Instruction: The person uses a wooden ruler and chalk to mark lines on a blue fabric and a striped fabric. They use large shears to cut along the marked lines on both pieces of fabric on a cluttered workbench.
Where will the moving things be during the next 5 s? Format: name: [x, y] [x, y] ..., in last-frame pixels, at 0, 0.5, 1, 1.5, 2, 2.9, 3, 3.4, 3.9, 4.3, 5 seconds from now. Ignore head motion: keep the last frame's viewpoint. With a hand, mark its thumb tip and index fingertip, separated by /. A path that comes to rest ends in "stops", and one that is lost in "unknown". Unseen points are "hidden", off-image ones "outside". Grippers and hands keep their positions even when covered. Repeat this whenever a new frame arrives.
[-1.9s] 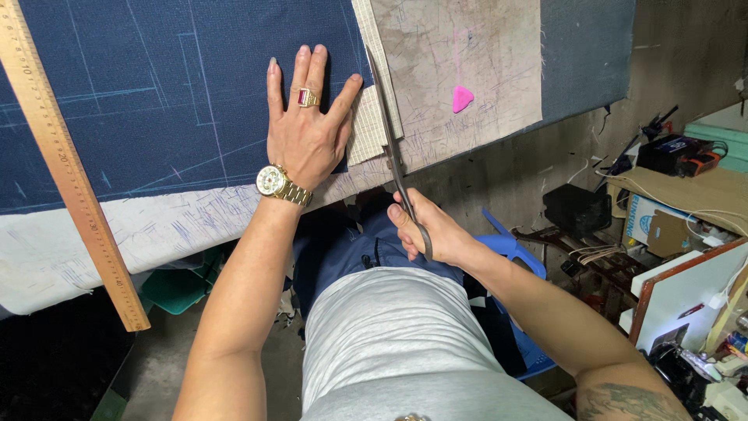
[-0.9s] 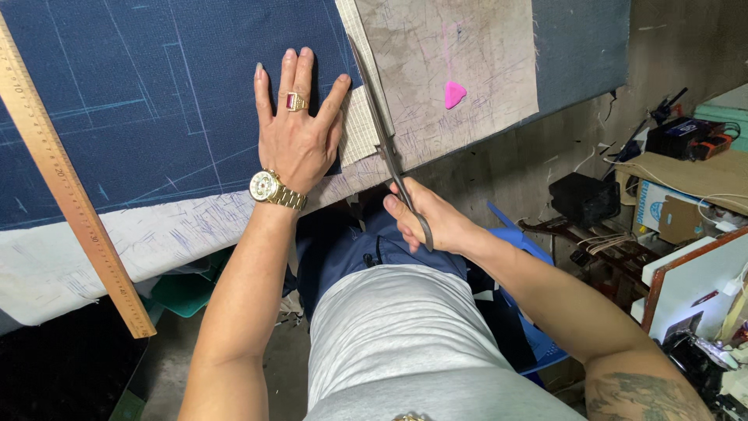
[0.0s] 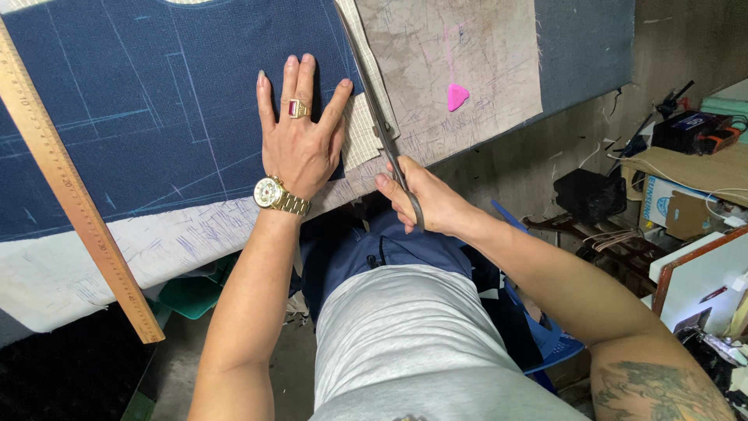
large metal shears: [382, 129] [382, 125] [376, 110] [366, 89] [367, 81] [469, 20] outside outside outside outside outside
narrow striped fabric strip: hidden hidden hidden hidden hidden hidden hidden hidden [345, 2] [395, 146] hidden
left hand: [343, 113]/[349, 79] [343, 114]/[350, 80] [341, 113]/[350, 80] [340, 117]/[350, 80] [342, 116]/[350, 80] [342, 115]/[345, 80] [342, 105]/[340, 73] [359, 49]/[352, 21] [392, 37]/[355, 43] [376, 184]/[365, 188] [317, 32]/[319, 14]
right hand: [374, 176]/[385, 180] [375, 170]/[388, 176] [368, 158]/[382, 163] [357, 138]/[370, 145] [353, 128]/[372, 136] [489, 66]/[502, 89] [511, 29]/[534, 43] outside outside outside outside

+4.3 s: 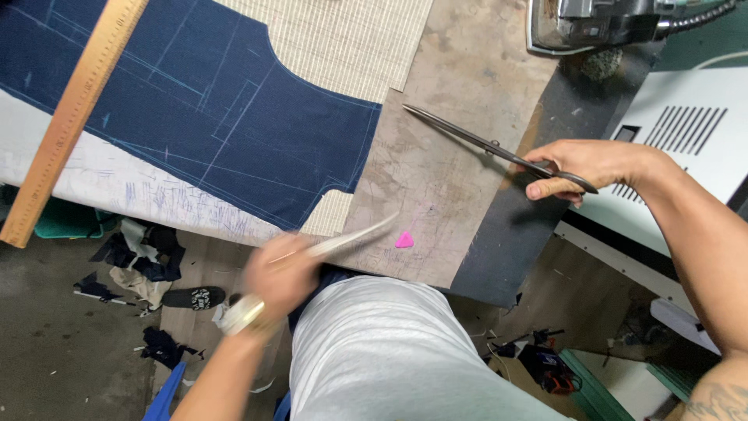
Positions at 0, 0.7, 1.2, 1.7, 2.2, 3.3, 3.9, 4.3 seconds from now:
large metal shears: [493, 147] [488, 118] [461, 108] [458, 105] [460, 106] [457, 105] [455, 103] [437, 99]
dark rectangular weight block: outside outside outside outside outside [456, 192] stops
left hand: [317, 255]/[306, 251] [353, 146]/[363, 138] [352, 144]/[360, 137] [344, 128]/[353, 107] outside [324, 152]/[324, 133] stops
right hand: [527, 197]/[537, 194] [530, 160]/[550, 158] [500, 156]/[494, 141] [490, 153]/[505, 138] [491, 154]/[507, 136] [494, 154]/[505, 132] [494, 152]/[508, 137] [472, 147]/[481, 136]

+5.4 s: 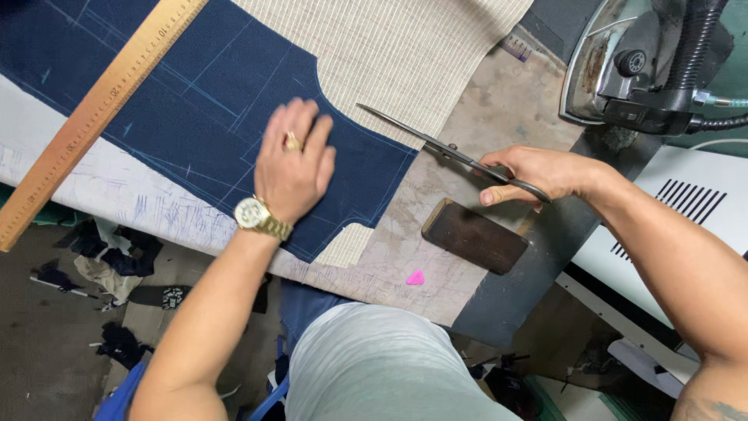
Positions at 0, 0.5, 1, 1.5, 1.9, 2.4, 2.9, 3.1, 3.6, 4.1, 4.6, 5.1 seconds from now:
large metal shears: [451, 152] [442, 148] [439, 155] [426, 158] [420, 165] [413, 163] [401, 173] [397, 171] [375, 173] [361, 166] [351, 163] [349, 157]
left hand: [332, 145]/[331, 117] [318, 113]/[306, 68] [319, 115]/[306, 68] [319, 115]/[307, 68] [319, 114]/[306, 68] [318, 113]/[307, 66] stops
right hand: [474, 203]/[493, 194] [468, 199]/[476, 187] [461, 206]/[468, 197] [437, 206]/[446, 200] [431, 217]/[450, 214] [416, 212]/[440, 208] [401, 220]/[410, 216] [394, 221]/[419, 220] [363, 219]/[385, 224] [340, 212]/[354, 211] [325, 205]/[342, 212] [325, 198]/[340, 207]

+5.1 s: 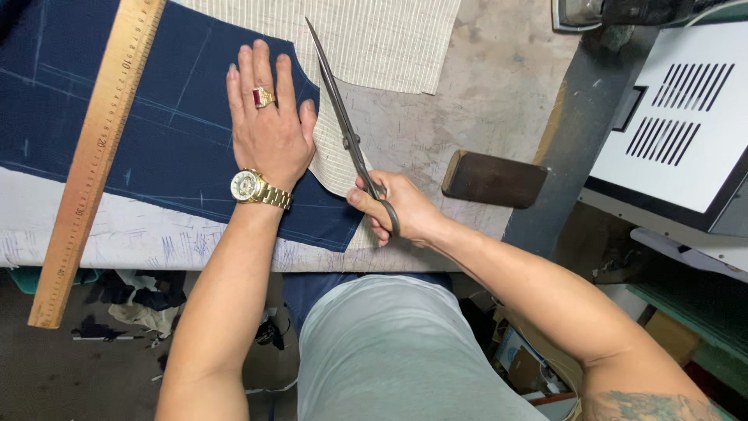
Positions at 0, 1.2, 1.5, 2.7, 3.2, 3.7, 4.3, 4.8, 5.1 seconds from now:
large metal shears: [352, 141] [379, 39] [350, 33] [529, 94] [495, 75] stops
large striped fabric offcut: hidden hidden hidden outside outside [173, 273] [119, 230] [180, 314] [192, 218]
left hand: [312, 102]/[284, 56] [307, 110]/[281, 65] [307, 109]/[279, 61] outside outside [101, 377]/[51, 366] [144, 301]/[119, 284] [190, 338]/[206, 315] [192, 224]/[185, 218]
right hand: [346, 192]/[361, 195] [421, 97]/[439, 76] [386, 92]/[395, 50] [520, 148]/[536, 137] [474, 132]/[480, 84] [283, 266]/[280, 214] [214, 256]/[176, 249] [192, 391]/[180, 362] [223, 284]/[233, 261]

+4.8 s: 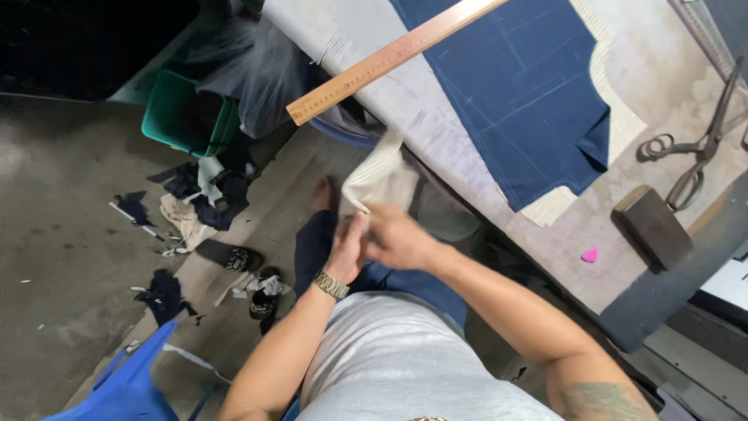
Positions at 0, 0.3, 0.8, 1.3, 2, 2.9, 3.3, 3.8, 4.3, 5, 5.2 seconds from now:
wooden ruler: [409, 47] [409, 47] [409, 47] [409, 47] [422, 10] [459, 50] [473, 77] [473, 86] [473, 89] [475, 40] outside
pink tailor's chalk: [590, 255] [590, 255] [590, 255] [590, 255] [597, 258] [555, 185] [535, 164] [490, 129] [464, 113] [570, 159] [555, 32]
blue fabric piece: [508, 76] [508, 76] [508, 76] [508, 76] [508, 76] [508, 76] [508, 76] [508, 76] [508, 76] outside outside
large striped fabric offcut: [380, 181] [359, 145] hidden hidden hidden hidden hidden hidden hidden hidden hidden
left hand: [364, 209]/[368, 206] [356, 149]/[352, 143] [400, 174]/[391, 174] [493, 127]/[504, 125] [422, 74]/[430, 46] [489, 63]/[495, 48] [494, 72]/[523, 52] [497, 75]/[524, 60] [505, 76]/[526, 61] [504, 39]/[523, 19] outside
right hand: [361, 242]/[357, 217] [379, 196]/[385, 189] [421, 214]/[419, 217] [570, 137]/[586, 125] [588, 262]/[606, 259] [560, 179]/[552, 184] [539, 164]/[530, 166] [492, 127]/[490, 128] [464, 115]/[455, 129] [571, 152]/[562, 155] [556, 42]/[552, 45]

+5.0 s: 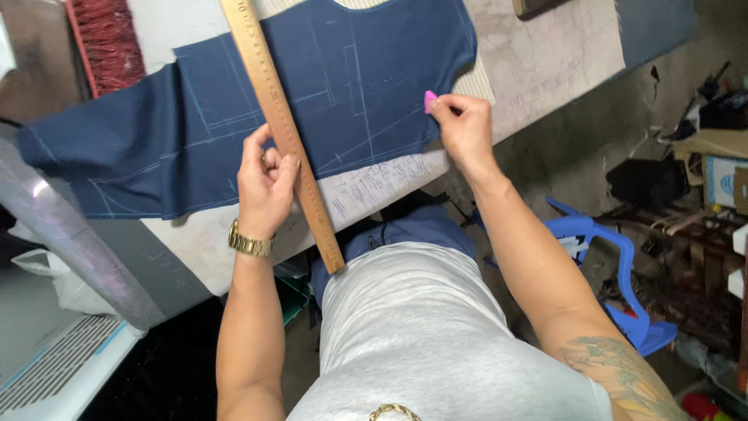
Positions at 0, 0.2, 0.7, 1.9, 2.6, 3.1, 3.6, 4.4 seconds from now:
wooden ruler: [280, 126] [243, 147] [320, 120] [324, 120] [318, 102] [320, 106] [272, 97] [274, 50]
pink tailor's chalk: [430, 101] [301, 114] [383, 105] [375, 111] outside [333, 47] [388, 130] [348, 10]
blue fabric piece: [245, 117] [203, 129] [156, 138] stops
left hand: [292, 156]/[279, 129] [259, 181]/[229, 146] [317, 139]/[309, 122] [322, 132]/[317, 116] [321, 133]/[313, 115] [322, 132]/[315, 113] [284, 126]/[281, 123] [268, 72]/[270, 40]
right hand: [423, 98]/[422, 107] [311, 120]/[312, 120] [385, 104]/[385, 104] [372, 114]/[371, 112] outside/[354, 10] [331, 57]/[333, 67] [387, 149]/[385, 148] [345, 26]/[346, 16]

